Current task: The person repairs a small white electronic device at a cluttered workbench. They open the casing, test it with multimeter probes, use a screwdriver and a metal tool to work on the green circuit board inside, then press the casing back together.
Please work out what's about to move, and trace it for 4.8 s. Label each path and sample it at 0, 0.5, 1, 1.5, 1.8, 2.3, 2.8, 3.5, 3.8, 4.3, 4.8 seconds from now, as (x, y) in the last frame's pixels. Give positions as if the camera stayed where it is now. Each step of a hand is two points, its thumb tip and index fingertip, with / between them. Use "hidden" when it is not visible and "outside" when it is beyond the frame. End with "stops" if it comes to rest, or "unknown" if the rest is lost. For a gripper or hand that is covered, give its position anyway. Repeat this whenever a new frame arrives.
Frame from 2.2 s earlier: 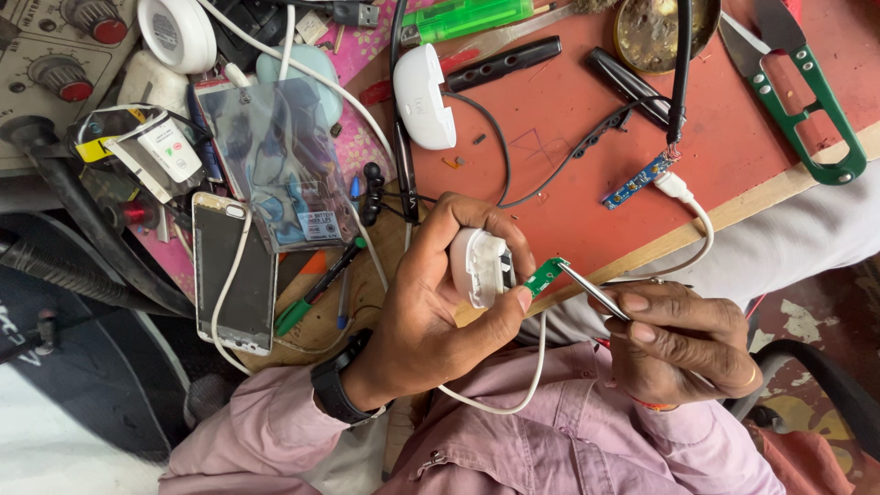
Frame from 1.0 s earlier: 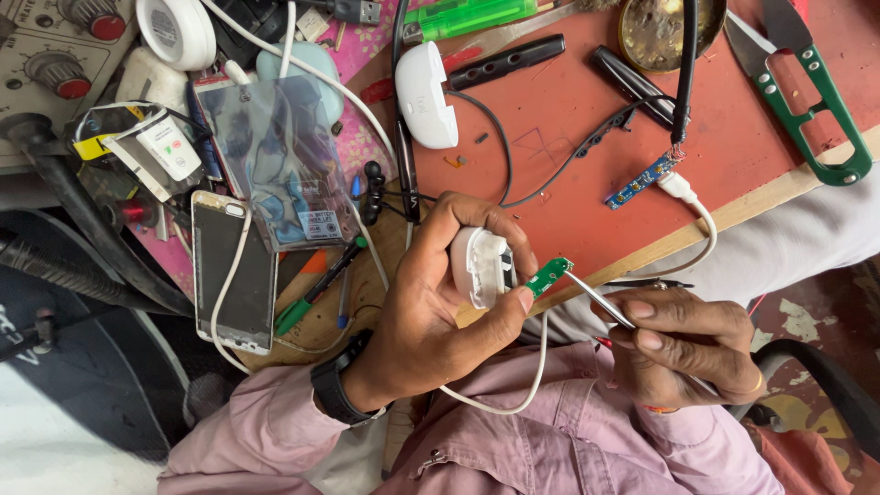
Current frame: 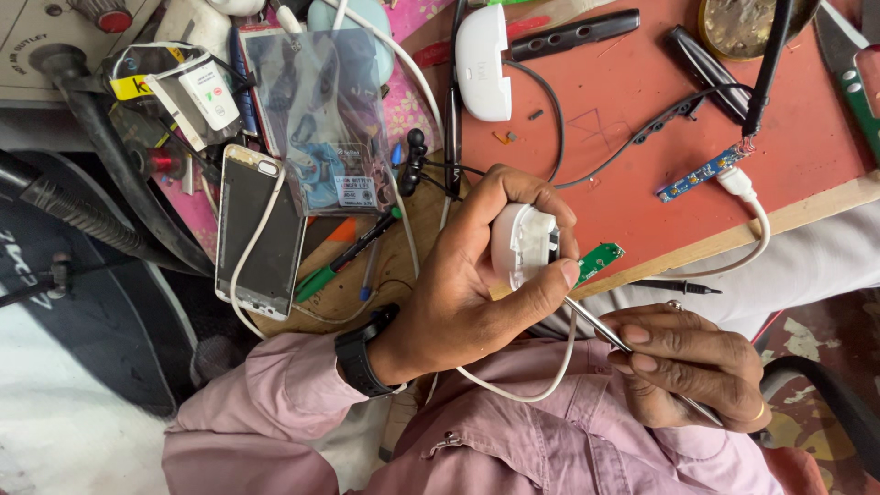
open white earbud case body: (524, 245) (523, 243) (523, 243) (523, 243) (521, 239) (522, 240) (524, 245) (528, 253) (534, 264) (535, 265) (539, 269)
small green circuit board: (598, 261) (598, 265) (598, 258) (597, 260) (589, 265) (591, 265) (599, 258) (606, 273) (608, 289) stops
metal tweezers: (643, 360) (641, 360) (640, 363) (643, 364) (665, 361) (698, 357) (770, 373) (654, 287) (642, 295) (638, 290) (647, 298)
left hand: (572, 276)/(556, 233) (569, 276)/(554, 231) (570, 275)/(551, 229) (571, 272)/(555, 229) (540, 235)/(555, 220) (559, 257)/(554, 221) (573, 281)/(556, 232) (577, 291)/(559, 240) (579, 306)/(565, 249) (583, 308)/(566, 252) (592, 322)/(574, 265)
right hand: (609, 357)/(640, 361) (618, 340)/(650, 356) (614, 348)/(649, 361) (622, 351)/(660, 364) (639, 356)/(675, 354) (679, 358)/(720, 358) (762, 382)/(815, 346) (617, 308)/(631, 266) (601, 313)/(614, 287) (604, 305)/(611, 283) (615, 312)/(623, 286)

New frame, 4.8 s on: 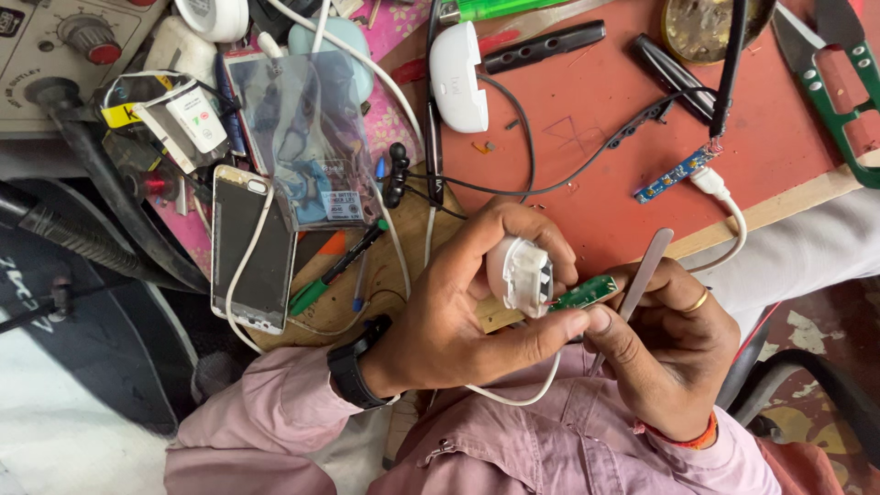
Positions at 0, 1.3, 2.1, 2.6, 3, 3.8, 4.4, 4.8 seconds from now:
small green circuit board: (586, 293) (586, 276) stops
metal tweezers: (631, 298) (742, 360) (705, 371) (710, 358) (713, 303) (662, 286) stops
left hand: (572, 325)/(553, 270) (556, 290)/(554, 244) (555, 286)/(553, 243) (555, 287)/(556, 244) stops
right hand: (600, 313)/(607, 288) (700, 356)/(741, 327) (651, 345)/(682, 344) (659, 339)/(693, 333) (649, 272)/(664, 256) (595, 267)/(614, 244) (598, 271)/(615, 254) (602, 271)/(619, 254)

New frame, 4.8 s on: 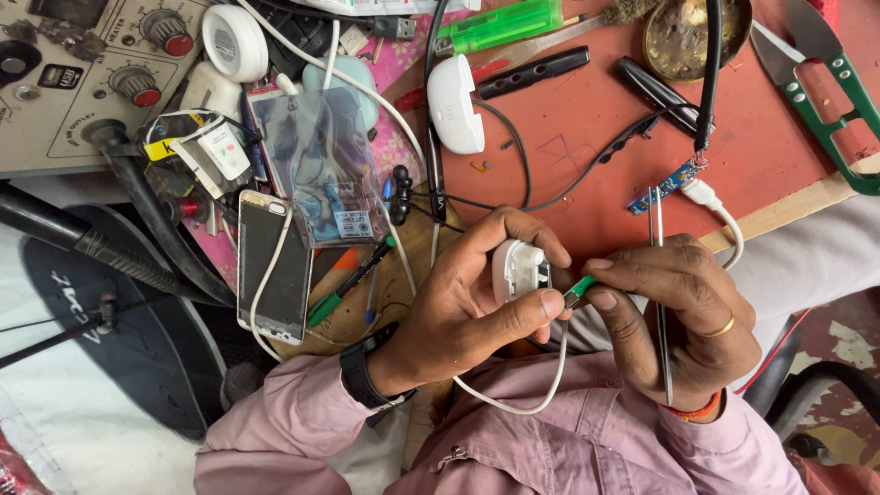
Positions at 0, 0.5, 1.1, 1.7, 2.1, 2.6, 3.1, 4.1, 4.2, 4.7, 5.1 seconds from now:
small green circuit board: (579, 289) (579, 289) (577, 291) (577, 287) (577, 288) (579, 287) (579, 287) (594, 312) stops
metal tweezers: (660, 296) (661, 296) (662, 298) (681, 380) (626, 399) (620, 391) (618, 392) (679, 404) (682, 408) (656, 403) (648, 404)
left hand: (550, 300)/(556, 257) (550, 297)/(555, 254) (552, 297)/(560, 256) (549, 300)/(554, 258) (550, 297)/(555, 256) (548, 299)/(554, 252) (548, 299)/(554, 253) (570, 336)/(559, 275) (571, 335)/(559, 276) (560, 314)/(553, 266) (565, 313)/(553, 278)
right hand: (598, 281)/(613, 265) (599, 282)/(614, 266) (597, 283)/(612, 265) (700, 398)/(760, 368) (603, 398)/(658, 370) (599, 393)/(657, 360) (598, 395)/(652, 361) (646, 388)/(673, 386) (638, 385)/(669, 380) (615, 388)/(646, 377) (607, 389)/(641, 376)

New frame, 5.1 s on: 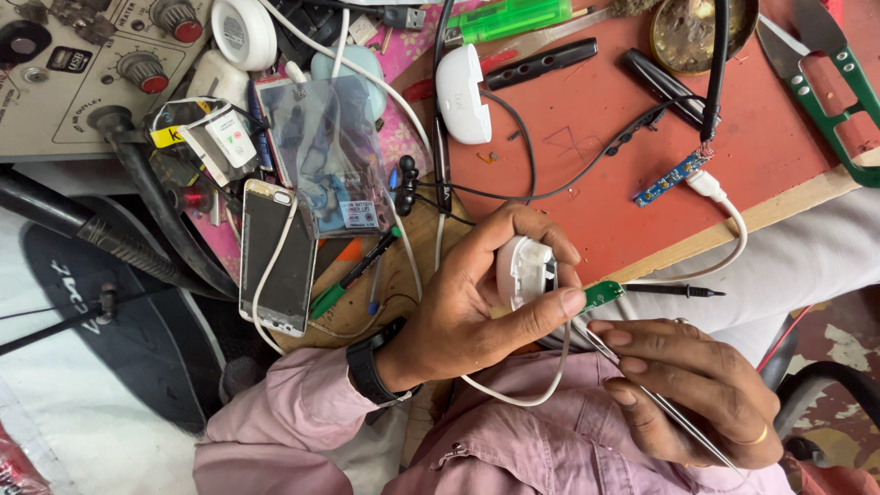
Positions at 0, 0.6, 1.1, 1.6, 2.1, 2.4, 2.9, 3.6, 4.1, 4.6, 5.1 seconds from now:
open white earbud case body: (525, 274) (529, 273) (527, 271) (526, 269) (527, 269) (527, 269) (527, 269) (531, 273) (537, 288) stops
metal tweezers: (653, 393) (648, 409) (647, 408) (645, 403) (647, 401) (650, 400) (649, 400) (696, 407) (684, 410) (736, 389) (706, 395)
left hand: (571, 301)/(559, 267) (569, 290)/(567, 275) (565, 281)/(568, 274) (557, 277)/(569, 264) (556, 275)/(571, 264) (556, 274)/(571, 266) (558, 273)/(565, 271) (570, 301)/(567, 271) (572, 340)/(570, 281) (577, 334)/(572, 277) (579, 337)/(573, 272)
right hand: (612, 379)/(646, 366) (575, 369)/(618, 358) (575, 360)/(618, 353) (574, 358)/(614, 347) (576, 369)/(618, 343) (573, 373)/(613, 347) (578, 388)/(622, 354) (628, 375)/(667, 349) (658, 426)/(670, 388) (689, 373)/(722, 357) (641, 362)/(687, 340)

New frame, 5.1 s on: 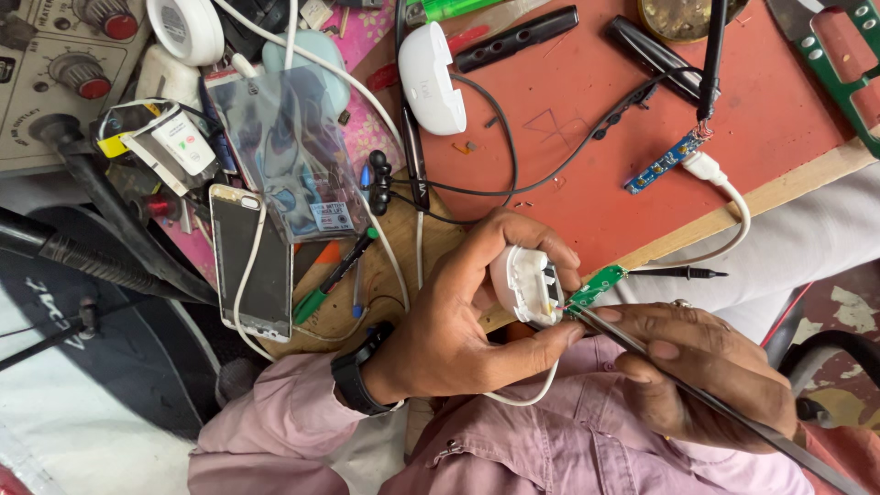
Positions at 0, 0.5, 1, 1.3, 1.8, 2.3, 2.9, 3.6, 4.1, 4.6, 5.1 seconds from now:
metal tweezers: (704, 396) (712, 390) (706, 396) (705, 391) (705, 391) (704, 390) (705, 392) (696, 391) (690, 389) (691, 395) (682, 397)
right hand: (635, 361)/(683, 337) (636, 357)/(683, 334) (626, 363)/(660, 342) (632, 357)/(676, 337) (632, 357)/(682, 336) (632, 353)/(683, 334) (632, 353)/(680, 336) (631, 351)/(674, 341) (616, 345)/(647, 335) (619, 344)/(657, 343) (608, 347)/(635, 341)

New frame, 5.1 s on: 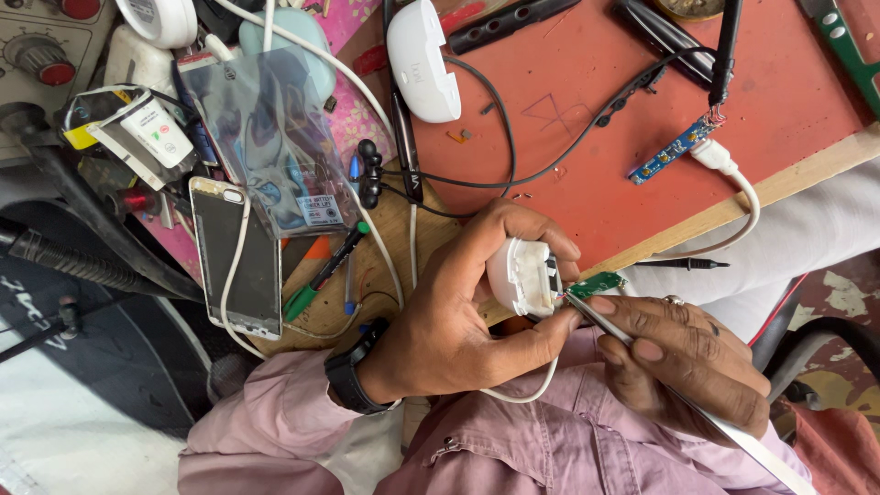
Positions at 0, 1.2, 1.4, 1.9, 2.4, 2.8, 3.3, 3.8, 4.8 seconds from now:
open white earbud case body: (524, 278) (527, 279) (526, 281) (528, 283) (534, 294) stops
small green circuit board: (595, 285) (597, 281) (594, 283) (597, 282) (601, 314) (601, 313) (603, 314) (576, 317) (573, 307)
metal tweezers: (687, 396) (700, 392) (734, 402) (809, 349) (749, 368) (775, 387) (791, 377) (734, 433) (703, 432)
left hand: (568, 325)/(555, 264) (569, 331)/(553, 252) (569, 333)/(557, 259) (574, 342)/(560, 262) (566, 376)/(568, 269) (561, 372)/(577, 266) (565, 375)/(575, 270) (559, 367)/(576, 261) (557, 356)/(584, 248)
right hand: (610, 344)/(638, 339) (638, 358)/(678, 349) (675, 371)/(719, 353) (788, 328)/(752, 296) (608, 325)/(639, 269) (597, 338)/(648, 261) (595, 341)/(664, 273) (571, 352)/(610, 263) (570, 335)/(593, 253)

